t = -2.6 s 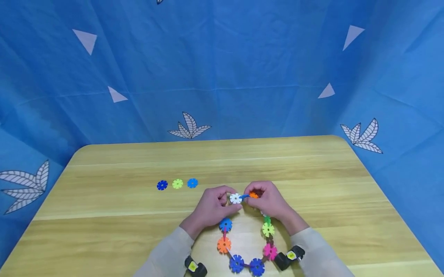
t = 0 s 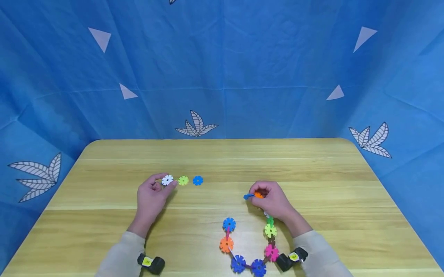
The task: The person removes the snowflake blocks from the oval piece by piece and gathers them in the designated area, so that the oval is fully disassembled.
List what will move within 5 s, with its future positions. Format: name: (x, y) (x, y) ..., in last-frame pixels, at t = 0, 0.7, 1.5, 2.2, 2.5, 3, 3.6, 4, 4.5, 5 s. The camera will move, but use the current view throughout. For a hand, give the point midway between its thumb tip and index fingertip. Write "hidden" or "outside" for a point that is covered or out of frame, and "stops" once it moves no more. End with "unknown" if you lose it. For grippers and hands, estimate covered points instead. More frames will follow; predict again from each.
white snowflake block: (167, 180) (153, 180) stops
light blue snowflake block: (248, 196) (249, 196) (245, 193) (239, 195) (236, 196) (236, 197) (235, 197) (235, 197) (234, 196) (228, 195)
orange snowflake block: (259, 195) (259, 195) (254, 193) (248, 195) (245, 196) stops
left hand: (176, 179) (160, 179) (157, 180) (161, 185) (171, 188) (195, 194) (227, 197) (237, 199) (237, 199) (231, 196)

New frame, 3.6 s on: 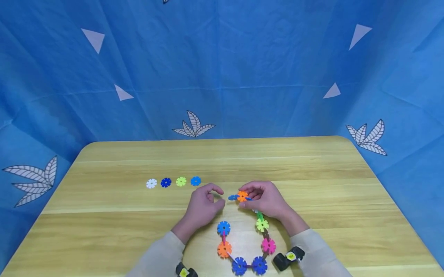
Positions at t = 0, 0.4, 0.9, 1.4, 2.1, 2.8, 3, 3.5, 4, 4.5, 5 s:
light blue snowflake block: (233, 197) (232, 197) (232, 196) (225, 195) (206, 192) (182, 190) (174, 190) (157, 190) (144, 189) (135, 187) (137, 186)
left hand: (225, 197) (234, 199) (235, 198) (229, 196) (209, 194) (186, 191) (179, 191) (162, 191) (149, 190) (140, 188) (139, 184)

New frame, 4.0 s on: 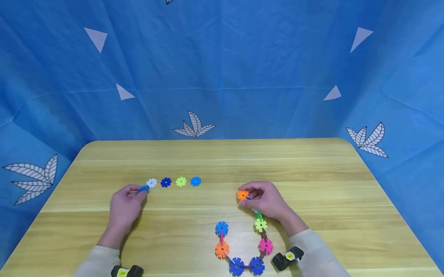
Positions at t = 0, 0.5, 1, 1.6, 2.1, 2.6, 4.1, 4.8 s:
light blue snowflake block: (144, 189) (135, 187) (137, 186) stops
orange snowflake block: (243, 195) (243, 196) (243, 196) (242, 196) (243, 195) (243, 195) (233, 197) (231, 200)
light blue snowflake block: (249, 198) (249, 199) (249, 199) (249, 199) (249, 198) (250, 198) (241, 196) (240, 199)
multicolored snowflake block chain: (266, 246) (266, 247) (266, 247) (266, 247) (266, 247) (267, 245) (273, 228) (273, 227)
left hand: (149, 190) (139, 187) (139, 184) (140, 182) (138, 180) (141, 181) (203, 190) (223, 197)

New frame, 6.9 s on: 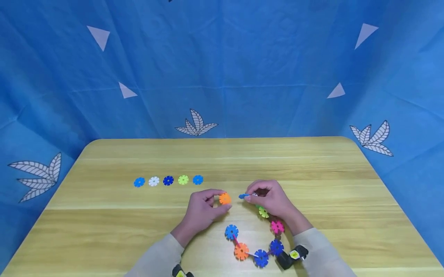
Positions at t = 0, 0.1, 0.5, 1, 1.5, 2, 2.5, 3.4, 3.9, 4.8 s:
orange snowflake block: (225, 199) (225, 198) (213, 191) (186, 189) (163, 189) (144, 191) (134, 193) stops
left hand: (230, 199) (230, 198) (219, 193) (192, 189) (169, 189) (151, 191) (142, 192) (141, 195) (139, 195) (159, 205)

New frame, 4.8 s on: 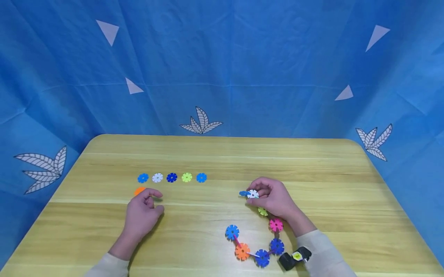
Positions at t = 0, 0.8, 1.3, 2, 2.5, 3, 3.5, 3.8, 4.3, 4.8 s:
light blue snowflake block: (244, 193) (245, 190) (239, 195) (239, 195) (239, 195) (239, 195) (237, 196) (237, 195) (236, 195) (226, 191)
left hand: (163, 202) (191, 202) (208, 200) (236, 197) (242, 196) (242, 197) (240, 197) (240, 197) (239, 197) (228, 192)

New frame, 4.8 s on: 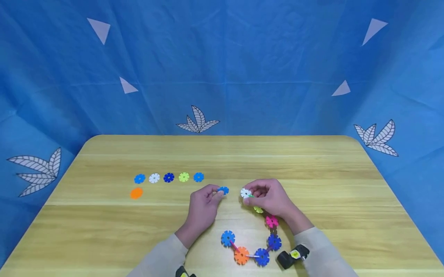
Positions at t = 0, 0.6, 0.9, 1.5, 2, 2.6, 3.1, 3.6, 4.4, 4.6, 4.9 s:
light blue snowflake block: (223, 190) (208, 188) (196, 187) (169, 188) (157, 190) (149, 190) stops
left hand: (225, 191) (212, 190) (200, 188) (174, 190) (162, 190) (153, 190) (152, 188) (153, 189) (171, 189) (177, 189) (192, 189)
right hand: (245, 196) (245, 197) (247, 196) (246, 196) (246, 196) (246, 196) (246, 196) (246, 195) (255, 199) (252, 199) (245, 199)

